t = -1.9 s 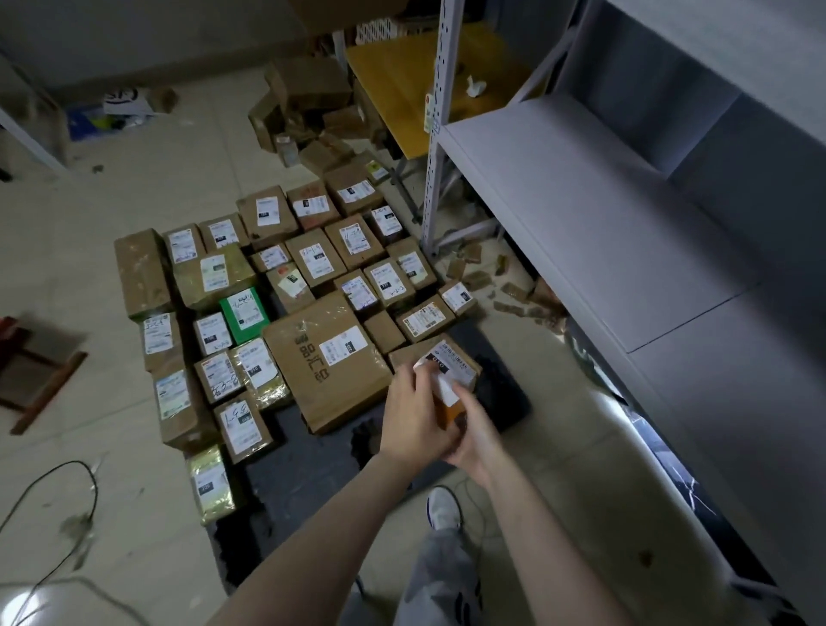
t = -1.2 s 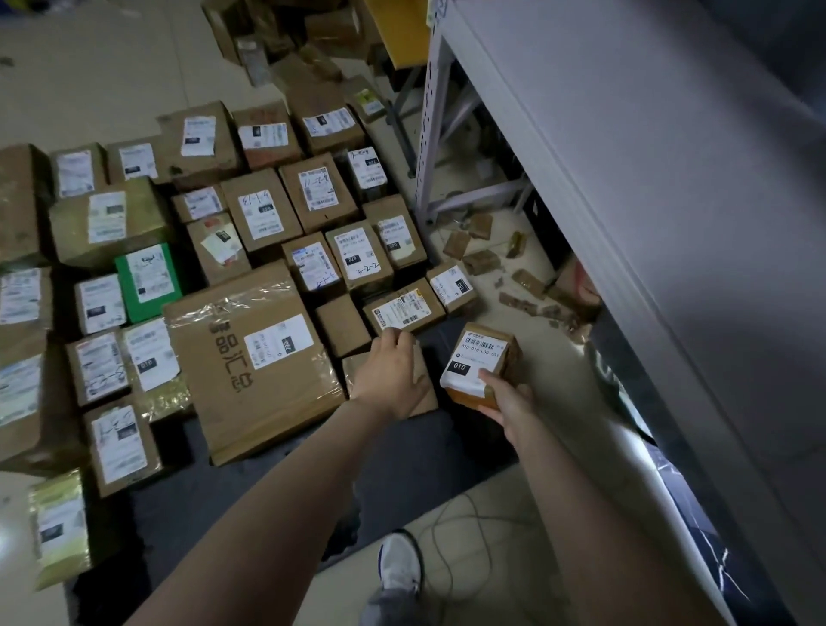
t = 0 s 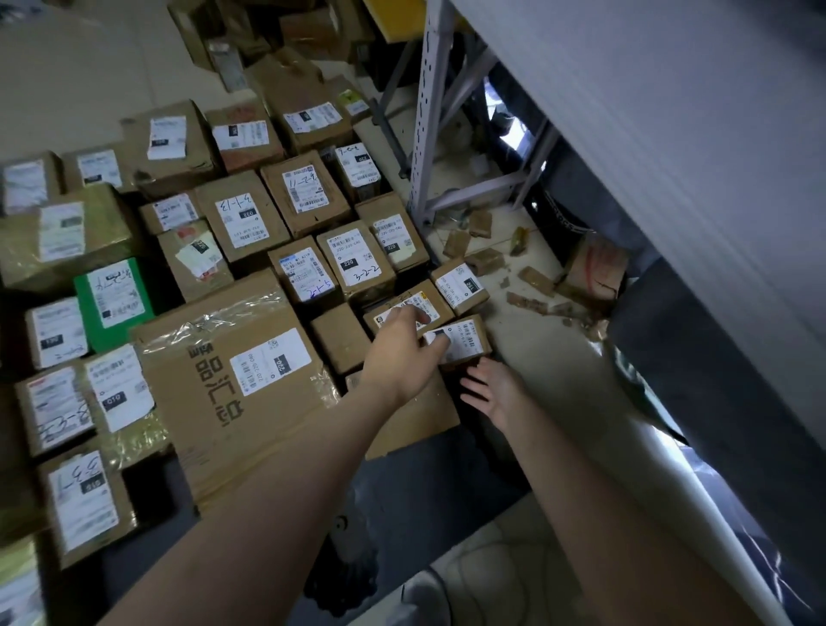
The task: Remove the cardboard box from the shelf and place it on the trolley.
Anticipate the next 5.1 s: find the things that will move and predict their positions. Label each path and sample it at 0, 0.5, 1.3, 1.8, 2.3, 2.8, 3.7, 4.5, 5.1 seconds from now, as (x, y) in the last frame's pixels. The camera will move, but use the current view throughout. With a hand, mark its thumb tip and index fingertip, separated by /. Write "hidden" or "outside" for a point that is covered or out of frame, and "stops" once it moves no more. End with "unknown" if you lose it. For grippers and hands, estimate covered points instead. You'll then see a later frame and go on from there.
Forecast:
left hand: (442, 329)/(427, 314) (608, 486)/(585, 462) unknown
right hand: (478, 360)/(473, 358) (644, 523)/(618, 463) unknown

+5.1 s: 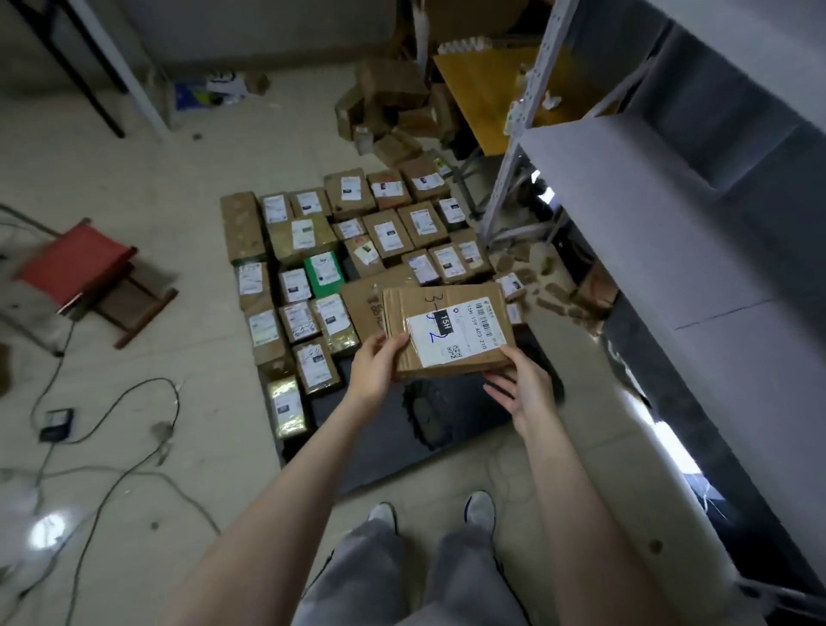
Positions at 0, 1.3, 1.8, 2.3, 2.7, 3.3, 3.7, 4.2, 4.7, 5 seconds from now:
brown box with 15H label and blue 2: (448, 330) (341, 406) (337, 402) stops
left hand: (402, 334)/(392, 335) (288, 428)/(291, 432) (304, 414)/(301, 419) (303, 388)/(304, 392) (368, 325)/(364, 327) (567, 254)/(555, 254) outside/(801, 158) outside outside outside
right hand: (498, 348)/(500, 350) (359, 402)/(371, 404) (360, 406)/(365, 405) (357, 391)/(351, 390) (398, 317)/(392, 313) (621, 251)/(620, 234) outside outside unknown

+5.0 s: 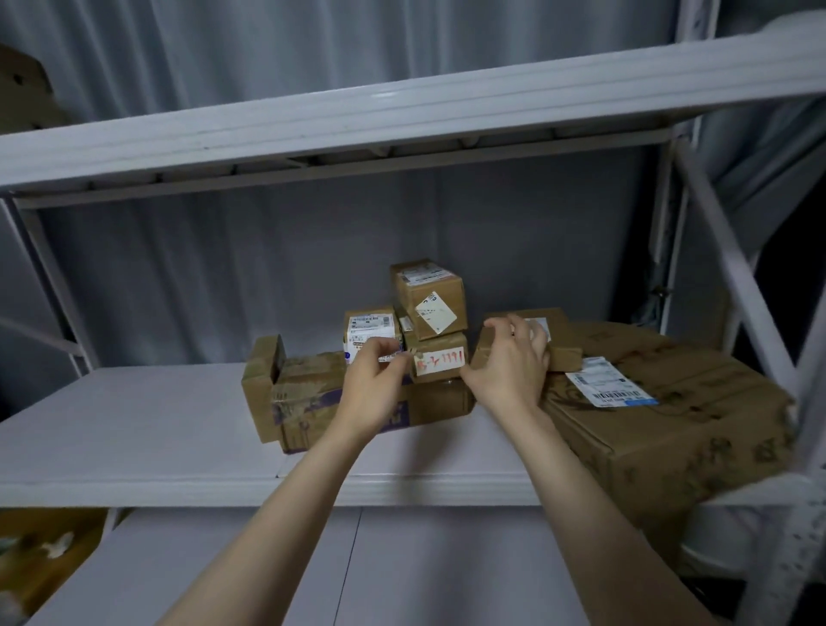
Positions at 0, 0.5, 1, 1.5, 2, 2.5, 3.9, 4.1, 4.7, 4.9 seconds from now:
flat cardboard box marked 3-1-17: (532, 338) (528, 340) (524, 343) (540, 312) (505, 256) (341, 377) outside hidden hidden hidden
left hand: (402, 347)/(404, 342) (443, 343)/(441, 338) (445, 370)/(450, 371) (454, 384)/(456, 384) (454, 354)/(462, 356) (296, 358)/(365, 356) unknown
right hand: (464, 360)/(490, 322) (510, 385)/(515, 331) (507, 379)/(527, 336) (532, 338)/(564, 328) (525, 334)/(557, 313) (402, 415)/(425, 382) outside outside unknown

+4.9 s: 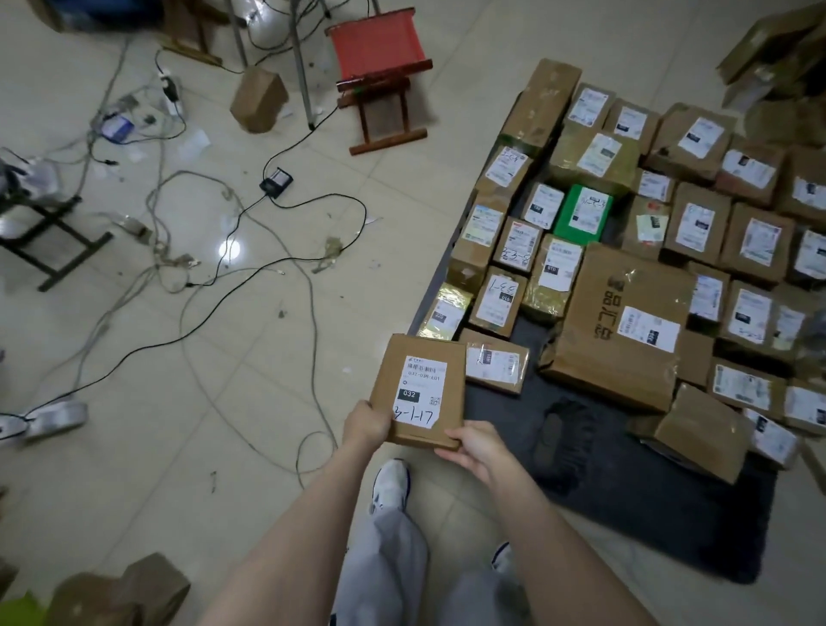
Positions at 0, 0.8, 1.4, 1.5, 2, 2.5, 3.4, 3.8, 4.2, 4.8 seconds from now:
flat cardboard box marked 3-1-17: (419, 390) (412, 398) (403, 393) stops
left hand: (390, 409)/(379, 413) (382, 407)/(377, 416) (414, 389)/(416, 398) (428, 381)/(432, 393) outside unknown
right hand: (447, 436)/(441, 428) (429, 435)/(422, 428) (437, 406)/(431, 404) (444, 393)/(438, 391) outside unknown

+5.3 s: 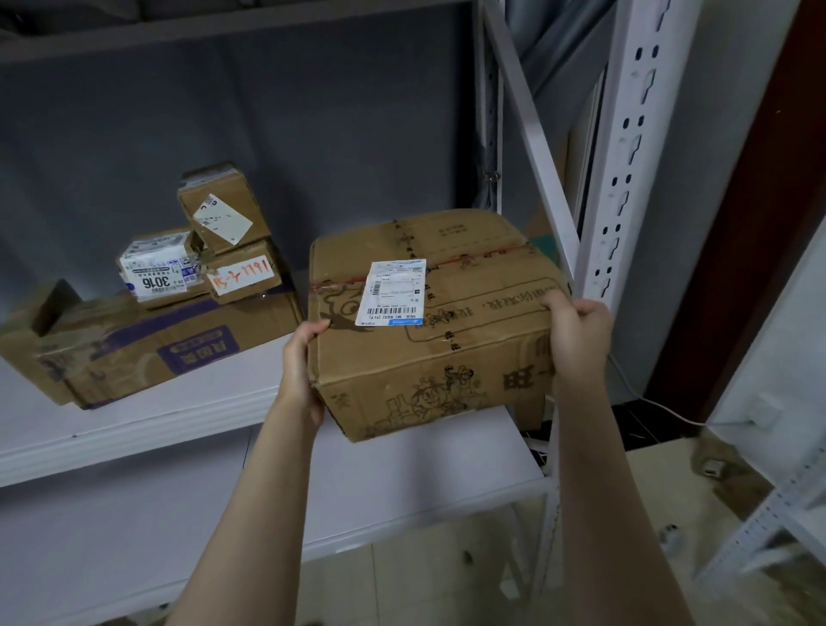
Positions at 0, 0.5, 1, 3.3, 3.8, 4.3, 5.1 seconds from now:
large cardboard box with red tape and blue-white label: (435, 316) (396, 353) (310, 482) hidden outside outside outside
left hand: (330, 320)/(351, 324) (280, 383)/(304, 385) (178, 566)/(212, 533) outside outside outside outside
right hand: (544, 296)/(555, 307) (517, 384)/(503, 364) (445, 543)/(433, 517) unknown

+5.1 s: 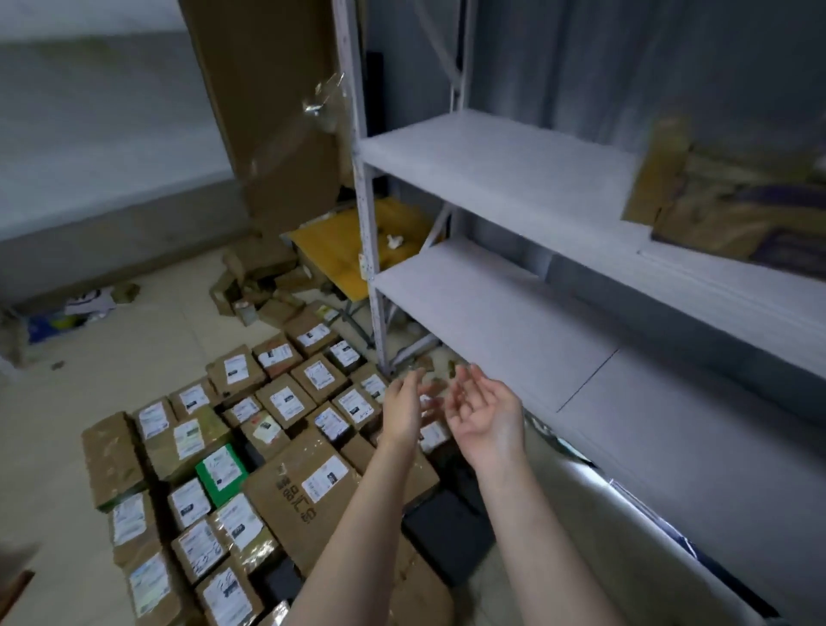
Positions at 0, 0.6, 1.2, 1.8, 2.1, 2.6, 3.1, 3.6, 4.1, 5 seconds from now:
oblong cardboard box with diamond sticker: hidden outside outside outside outside outside (803, 58) (527, 206) (432, 378) (453, 504)
left hand: (420, 372)/(430, 377) (631, 228)/(634, 234) outside outside outside outside (770, 23)/(738, 67) (475, 227)/(485, 219) (438, 397)/(412, 393) (404, 510)/(403, 517)
right hand: (470, 378)/(462, 366) (686, 229)/(686, 221) outside outside outside outside outside (579, 207)/(584, 199) (451, 370)/(444, 377) (465, 515)/(476, 501)

